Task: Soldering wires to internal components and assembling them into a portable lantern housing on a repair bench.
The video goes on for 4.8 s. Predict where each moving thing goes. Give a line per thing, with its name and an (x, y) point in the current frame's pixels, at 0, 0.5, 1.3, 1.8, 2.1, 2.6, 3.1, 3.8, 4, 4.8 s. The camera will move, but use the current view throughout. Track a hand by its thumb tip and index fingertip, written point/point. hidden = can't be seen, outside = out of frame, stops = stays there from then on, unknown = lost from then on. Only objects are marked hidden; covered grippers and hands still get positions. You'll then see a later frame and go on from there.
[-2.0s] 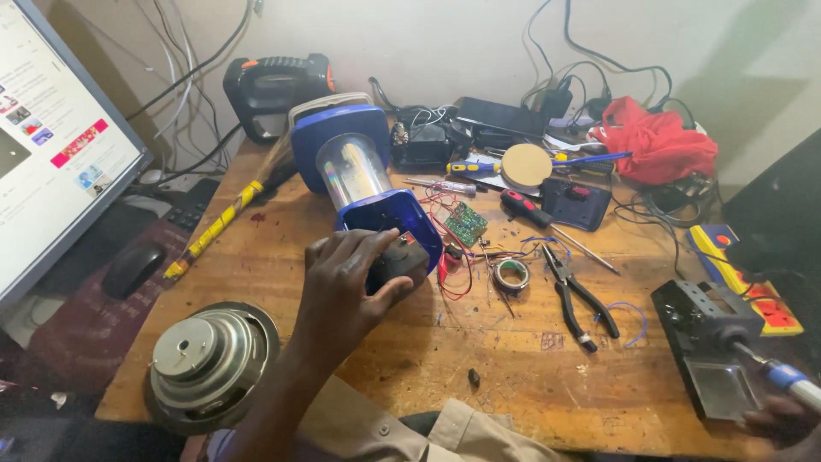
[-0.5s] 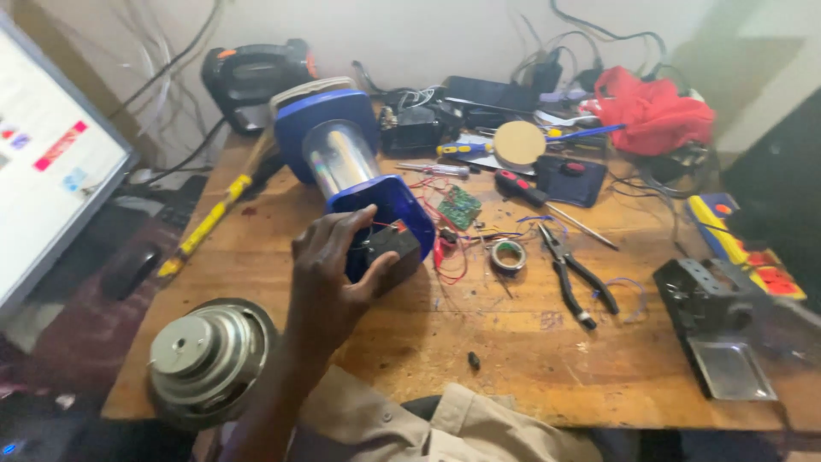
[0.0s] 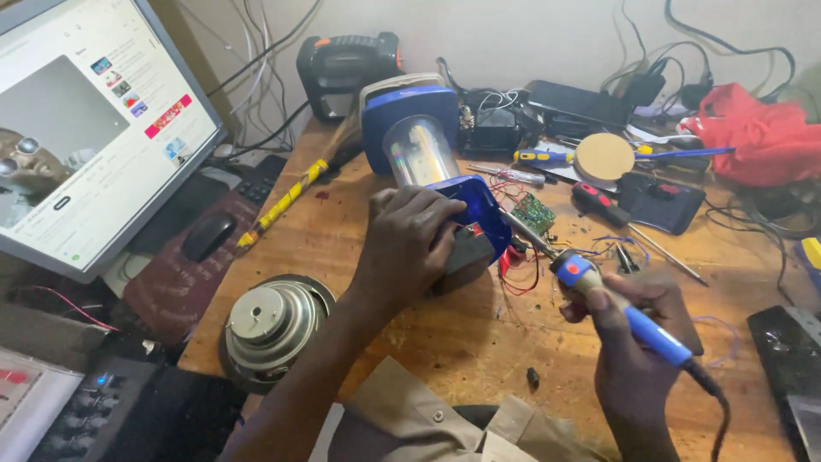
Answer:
blue soldering iron: (603, 295) (558, 308) (596, 314) (538, 309) (534, 311) (532, 310) (528, 312) (524, 303) (520, 301) (611, 314)
left hand: (450, 229)/(461, 212) (456, 227)/(456, 228) (406, 214)/(421, 189) (426, 221)/(434, 223) (436, 228)/(435, 228) (431, 232)/(442, 237) (439, 224)/(433, 229) (432, 220)/(429, 224) (431, 220)/(428, 222) (443, 206)/(449, 208)
right hand: (601, 295)/(613, 287) (545, 302)/(558, 296) (586, 307)/(599, 307) (529, 309)/(539, 302) (527, 311)/(533, 303) (524, 311)/(531, 306) (520, 312)/(525, 308) (519, 304)/(527, 300) (512, 301)/(522, 298) (613, 316)/(625, 307)

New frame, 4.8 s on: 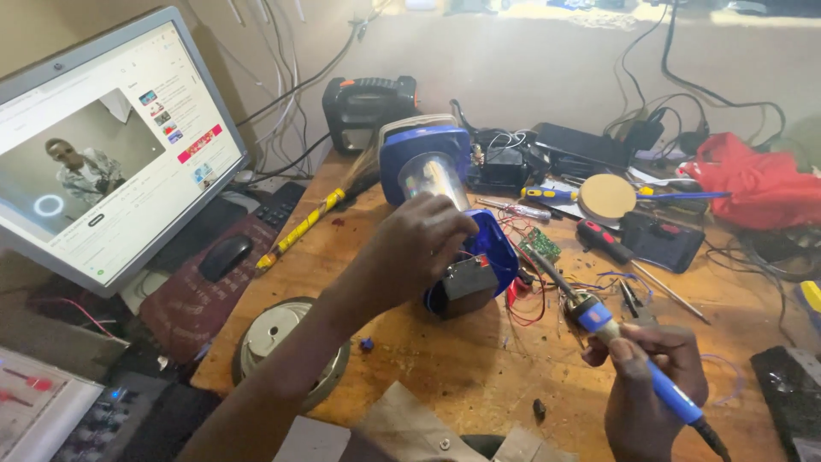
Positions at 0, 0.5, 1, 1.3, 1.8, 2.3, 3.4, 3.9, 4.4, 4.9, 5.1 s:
blue soldering iron: (616, 343) (578, 338) (551, 331) (555, 335) (617, 332) (621, 331) outside outside outside stops
black battery block: (466, 287) (466, 287) (466, 287) (466, 287) (469, 289) (473, 289) (479, 322) stops
short thin wire piece: hidden hidden hidden hidden hidden hidden (638, 369) (642, 320) (645, 340) (613, 310) (619, 319)
left hand: (460, 235)/(465, 237) (464, 246)/(452, 252) (459, 247)/(451, 253) (458, 242)/(453, 247) (447, 277)/(437, 253) (470, 319)/(441, 289) (621, 329)/(631, 332) (650, 331)/(646, 320) (630, 313)/(631, 321) (610, 319)/(612, 322) (610, 323)/(609, 330)
right hand: (618, 344)/(629, 336) (576, 334)/(586, 328) (545, 332)/(553, 325) (549, 334)/(556, 330) (615, 334)/(626, 319) (623, 336)/(632, 322) outside outside (658, 368)/(656, 345) (623, 312)/(606, 302) (625, 313)/(610, 306)

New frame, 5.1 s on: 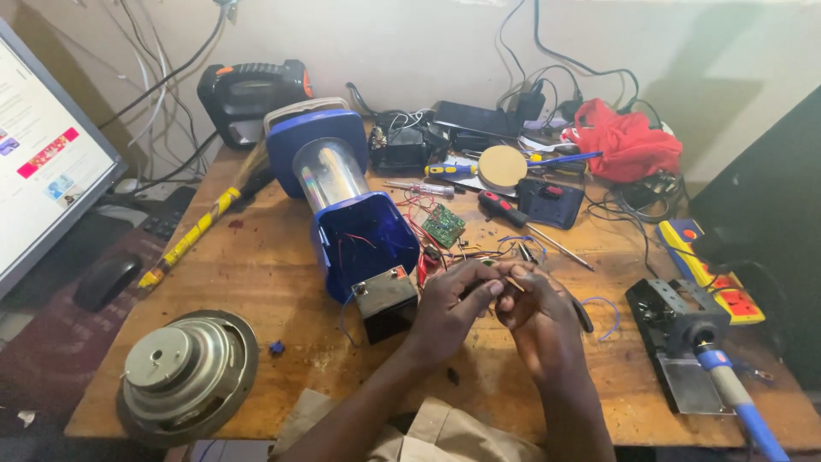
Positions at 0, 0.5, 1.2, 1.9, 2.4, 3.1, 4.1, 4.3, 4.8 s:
blue soldering iron: (727, 384) (727, 384) (727, 384) (727, 384) (727, 384) (727, 384) (785, 384) (800, 392) (781, 427)
green circuit board: (443, 226) (443, 226) (443, 226) (454, 218) (527, 245) (539, 253) (550, 264) (550, 274) (527, 310)
short thin wire piece: (511, 280) (500, 292) (486, 269) hidden hidden hidden hidden hidden hidden
left hand: (500, 285)/(501, 292) (492, 299)/(490, 307) (490, 299)/(491, 296) (476, 299)/(482, 267) (506, 227)/(521, 194) (520, 237)/(514, 239) (535, 252)/(527, 261) (533, 257)/(530, 267) (516, 288)/(514, 291)
right hand: (518, 273)/(505, 269) (513, 283)/(506, 281) (499, 269)/(493, 259) (455, 195)/(450, 198) (529, 206)/(526, 185) (550, 222)/(555, 196) (803, 391)/(787, 376) outside/(813, 386) (799, 411)/(783, 430)

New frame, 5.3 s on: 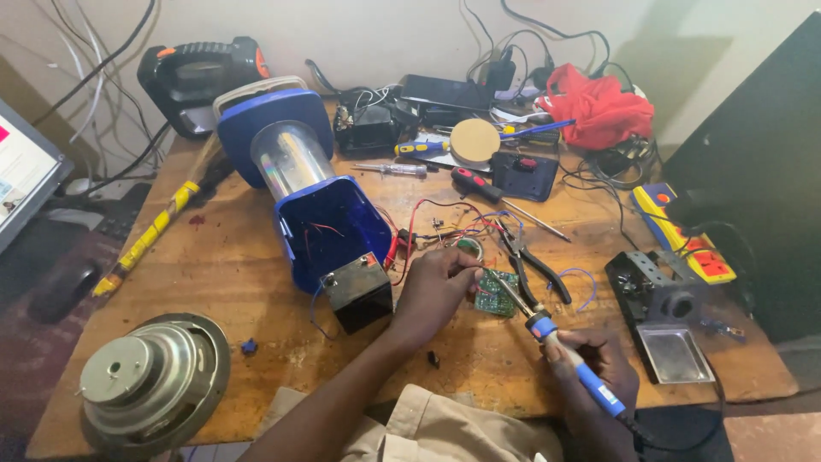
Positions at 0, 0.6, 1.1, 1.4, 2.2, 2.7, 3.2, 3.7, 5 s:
blue soldering iron: (559, 349) (547, 350) (537, 354) (549, 354) (565, 364) (569, 371) (567, 371) (566, 369) (589, 347)
left hand: (478, 268)/(478, 280) (475, 270)/(476, 280) (473, 269)/(476, 282) (472, 266)/(476, 278) (473, 262)/(479, 276) (472, 284)/(481, 269) (474, 282)/(479, 274) (472, 279)/(478, 282) (470, 284)/(470, 296)
right hand: (552, 347)/(562, 339) (534, 352)/(545, 342) (522, 361)/(534, 351) (535, 358)/(545, 348) (555, 361)/(565, 358) (559, 368)/(572, 368) (561, 367)/(570, 367) (557, 368)/(566, 367) (589, 330)/(595, 342)

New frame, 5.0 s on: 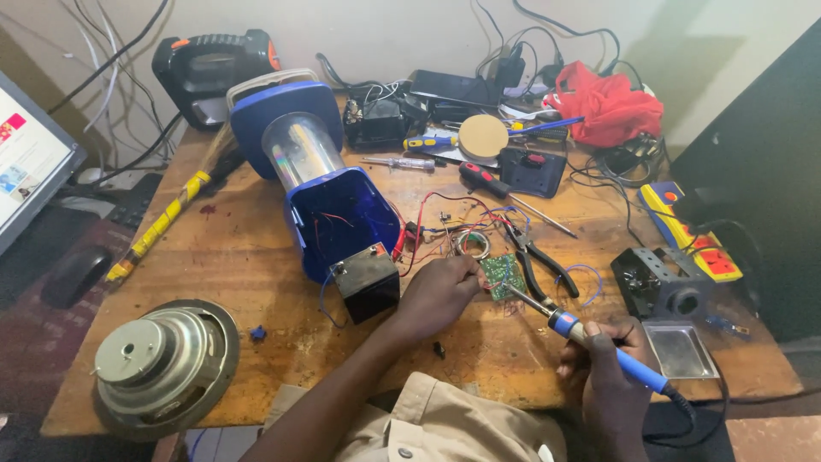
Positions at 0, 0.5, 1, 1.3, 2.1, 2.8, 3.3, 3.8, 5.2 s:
blue soldering iron: (593, 340) (597, 335) (600, 342) (593, 342) (554, 369) (555, 367) (552, 368) (559, 362) (581, 365)
left hand: (476, 277)/(476, 289) (478, 278)/(478, 287) (472, 275)/(477, 293) (474, 275)/(478, 290) (476, 278)/(481, 293) (474, 277)/(479, 297) (480, 282)/(490, 293) (485, 290)/(484, 287) (483, 266)/(481, 267)
right hand: (593, 325)/(599, 336) (600, 314)/(602, 334) (603, 325)/(606, 339) (599, 329)/(607, 339) (553, 358)/(564, 375) (556, 355)/(565, 366) (546, 359)/(561, 379) (551, 356)/(568, 371) (573, 353)/(584, 363)

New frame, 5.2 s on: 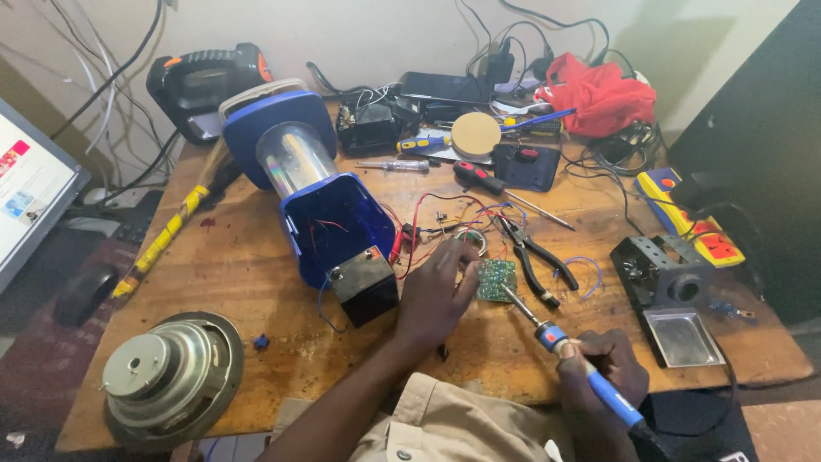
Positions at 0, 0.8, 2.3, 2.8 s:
blue soldering iron: (572, 358) (739, 338) (702, 337) (702, 337)
green circuit board: (496, 281) (496, 281) (492, 235) (474, 185)
red lead wire: (426, 195) (426, 195) (440, 190) (369, 165)
left hand: (474, 264)/(473, 265) (457, 247)/(463, 248) (417, 195)/(423, 190) (352, 174)/(361, 175)
right hand: (569, 346)/(580, 356) (736, 322)/(749, 329) (478, 264)/(468, 205) (459, 208)/(452, 155)

